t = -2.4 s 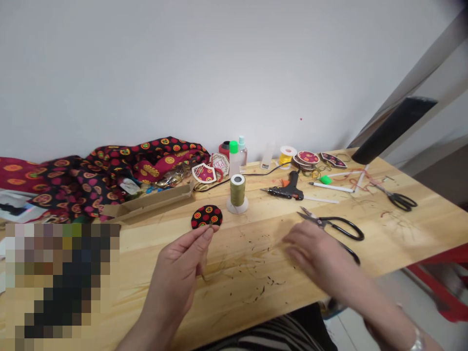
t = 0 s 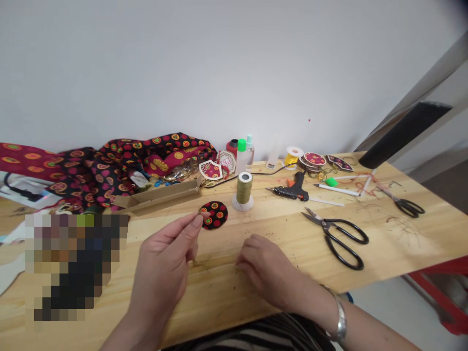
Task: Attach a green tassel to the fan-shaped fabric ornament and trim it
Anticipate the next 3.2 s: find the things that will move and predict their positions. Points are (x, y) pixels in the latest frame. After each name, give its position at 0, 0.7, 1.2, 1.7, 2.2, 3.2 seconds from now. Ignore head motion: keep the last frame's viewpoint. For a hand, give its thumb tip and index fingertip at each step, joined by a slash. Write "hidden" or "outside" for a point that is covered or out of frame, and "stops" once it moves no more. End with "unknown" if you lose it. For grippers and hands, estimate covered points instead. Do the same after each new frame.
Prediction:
length of olive-green thread: (200, 226) (241, 225) (241, 223) (240, 223) (244, 234) (245, 226)
left hand: (204, 218)/(205, 212) (240, 224)/(244, 222) (242, 223)/(245, 221) (241, 224)/(243, 229) (250, 234)/(253, 230) (242, 225)/(250, 236)
right hand: (243, 263)/(241, 271) (243, 231)/(243, 236) (243, 227)/(242, 230) (244, 227)/(245, 228) (246, 233)/(244, 227) (247, 214)/(254, 221)

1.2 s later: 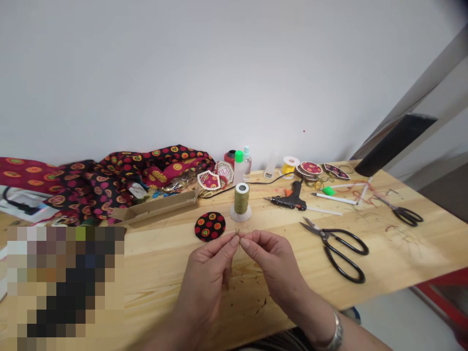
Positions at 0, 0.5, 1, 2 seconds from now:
length of olive-green thread: (238, 236) (237, 235) (241, 247) (242, 239)
left hand: (239, 236)/(243, 233) (239, 237)/(241, 242) (247, 247)/(251, 243) (239, 238)/(247, 249)
right hand: (240, 240)/(239, 243) (241, 240)/(243, 241) (243, 246)/(242, 240) (244, 227)/(250, 233)

